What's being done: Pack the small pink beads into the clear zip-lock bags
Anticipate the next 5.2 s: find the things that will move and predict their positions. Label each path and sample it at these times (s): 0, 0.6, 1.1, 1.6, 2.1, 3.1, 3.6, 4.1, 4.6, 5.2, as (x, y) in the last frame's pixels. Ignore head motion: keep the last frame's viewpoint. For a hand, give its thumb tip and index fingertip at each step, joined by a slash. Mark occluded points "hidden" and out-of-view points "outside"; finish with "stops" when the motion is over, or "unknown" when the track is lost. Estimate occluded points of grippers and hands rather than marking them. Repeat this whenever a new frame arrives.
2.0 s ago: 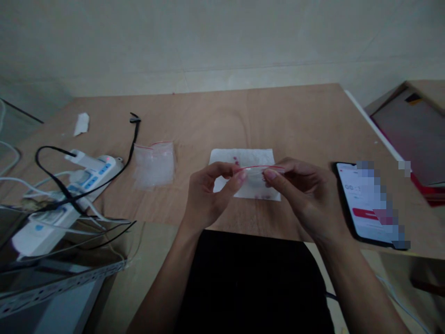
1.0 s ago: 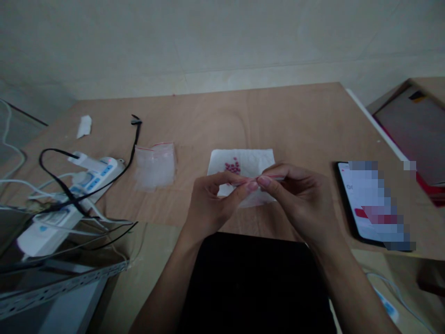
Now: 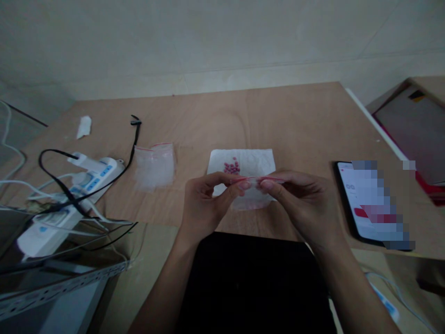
clear zip-lock bag: (252, 194) (255, 189) (265, 170) (265, 167) (264, 169) (253, 187) (290, 155) stops
clear zip-lock bag: hidden hidden hidden hidden hidden hidden (151, 162) (158, 164) (214, 187) (212, 198)
left hand: (249, 182)/(249, 184) (254, 183)/(252, 184) (253, 172)/(252, 172) (252, 168)/(257, 165) (249, 170)/(251, 172) (246, 183)/(248, 190) (165, 157)/(136, 148) (181, 163)/(154, 143) (226, 197)/(212, 166) (228, 197)/(215, 188)
right hand: (257, 182)/(258, 183) (259, 181)/(260, 184) (254, 172)/(252, 172) (259, 169)/(260, 166) (273, 165)/(261, 170) (261, 175)/(253, 177) (302, 132)/(298, 136) (266, 145)/(262, 141) (221, 182)/(218, 183) (240, 172)/(239, 169)

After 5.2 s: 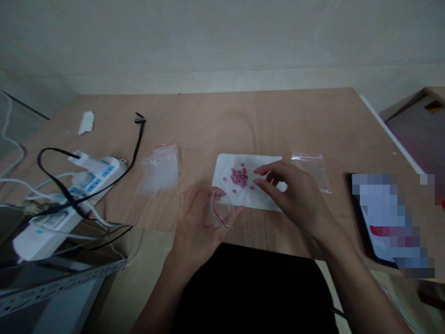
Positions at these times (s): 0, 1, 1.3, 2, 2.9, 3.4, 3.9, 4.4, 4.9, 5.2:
clear zip-lock bag: (220, 209) (226, 195) (241, 199) (243, 198) (253, 209) (257, 212) (257, 208) (259, 212) (261, 213) (261, 215)
left hand: (236, 208)/(223, 199) (237, 193)/(227, 184) (249, 200)/(247, 191) (262, 215)/(242, 188) (254, 202)/(251, 201) (256, 202)/(254, 202) (245, 201)/(245, 205) (257, 211)/(256, 208) (253, 209)/(252, 211) (257, 210)/(257, 215)
right hand: (250, 182)/(249, 179) (247, 178)/(239, 182) (260, 207)/(231, 200) (264, 198)/(256, 204) (257, 199)/(258, 204) (265, 200)/(264, 202) (268, 201)/(268, 205) (264, 206)/(264, 210) (268, 208)/(268, 211) (265, 212)/(264, 215)

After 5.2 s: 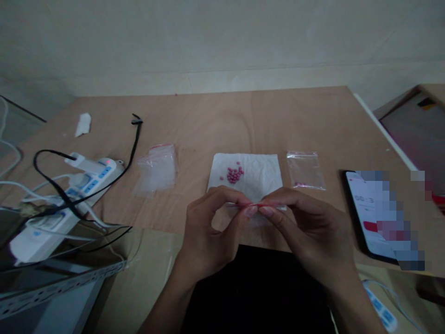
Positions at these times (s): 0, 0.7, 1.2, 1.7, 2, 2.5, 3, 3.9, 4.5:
clear zip-lock bag: (254, 212) (304, 171) stops
clear zip-lock bag: hidden hidden (156, 167) (151, 179) (154, 178) (221, 195) (234, 199) (208, 200) (200, 199)
left hand: (250, 207)/(251, 211) (174, 165)/(146, 158) (176, 164)/(146, 152) (155, 189)/(144, 180) (147, 190)/(151, 187) (216, 216)/(223, 195) (246, 211)/(241, 171) (223, 196)/(212, 192) (214, 194)/(204, 190)
right hand: (258, 208)/(257, 211) (311, 151)/(311, 142) (306, 155)/(308, 144) (289, 167)/(287, 156) (283, 167)/(281, 157) (221, 187)/(221, 177) (243, 206)/(232, 204) (249, 172)/(239, 162) (230, 188)/(231, 188)

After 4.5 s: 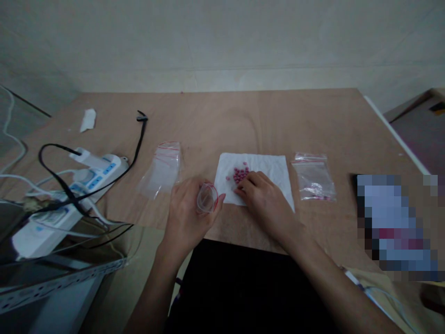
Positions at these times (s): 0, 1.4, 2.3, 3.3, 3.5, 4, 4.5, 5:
clear zip-lock bag: (207, 199) (215, 192) (250, 198) (256, 203) (263, 207) (262, 214) (316, 179) (319, 181)
clear zip-lock bag: hidden hidden hidden hidden hidden hidden (165, 162) (160, 170)
left hand: (221, 194)/(211, 189) (233, 189)/(219, 184) (234, 187)/(232, 188) (247, 189)/(245, 193) (255, 195)/(254, 195) (259, 200)/(262, 205) (184, 165)/(156, 154) (175, 169)/(148, 158)
right hand: (237, 188)/(238, 188) (241, 162)/(240, 163) (262, 191)/(262, 186) (260, 194)/(258, 194) (262, 195)/(262, 200) (260, 193)/(259, 204) (313, 157)/(333, 140) (318, 159)/(328, 140)

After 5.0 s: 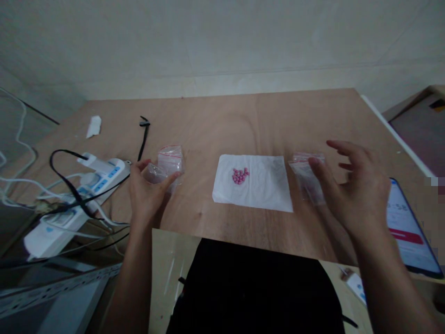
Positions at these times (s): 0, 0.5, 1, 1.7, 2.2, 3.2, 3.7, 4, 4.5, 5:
clear zip-lock bag: (162, 173) (203, 189) (221, 199) (223, 218) (211, 206) (208, 205) (211, 200) (224, 196) (227, 199) (245, 202)
pinch of small pink beads: hidden hidden hidden hidden (246, 172) (245, 172) (248, 171) (229, 185) (242, 201) (256, 219)
left hand: (176, 172)/(150, 162) (229, 197)/(210, 165) (234, 212)/(229, 174) (236, 228)/(230, 206) (233, 210)/(216, 195) (228, 204)/(216, 193) (230, 201)/(218, 189) (241, 199)/(228, 185) (249, 206)/(224, 183) (234, 186)/(229, 187)
right hand: (312, 159)/(322, 140) (217, 187)/(203, 187) (215, 206)/(210, 198) (222, 223)/(222, 231) (254, 176)/(248, 171) (251, 169)/(247, 173) (253, 171)/(247, 174) (234, 188)/(232, 195) (229, 207)/(228, 207) (257, 190)/(252, 191)

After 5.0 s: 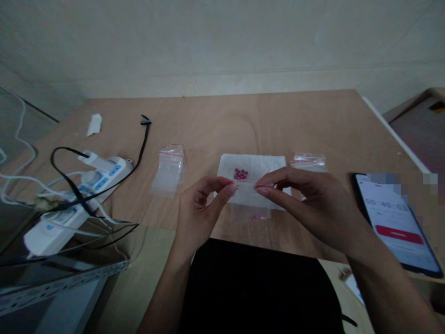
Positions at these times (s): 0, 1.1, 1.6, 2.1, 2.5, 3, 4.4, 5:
clear zip-lock bag: (248, 200) (242, 214) (247, 215) (246, 205) (247, 205) (252, 208) (250, 211) (257, 213)
pinch of small pink beads: (259, 217) (221, 244) (228, 250) hidden hidden hidden hidden hidden
left hand: (237, 185)/(231, 186) (256, 224)/(240, 223) (257, 224)/(247, 226) (254, 213)/(244, 216) (235, 194)/(232, 198) (244, 200)/(239, 200) (253, 203)/(253, 206) (257, 210)/(265, 211)
right hand: (260, 188)/(255, 190) (267, 205)/(272, 214) (260, 211)/(267, 217) (264, 198)/(269, 183) (266, 203)/(273, 175) (264, 203)/(263, 200) (258, 207)/(253, 207) (262, 209)/(257, 203)

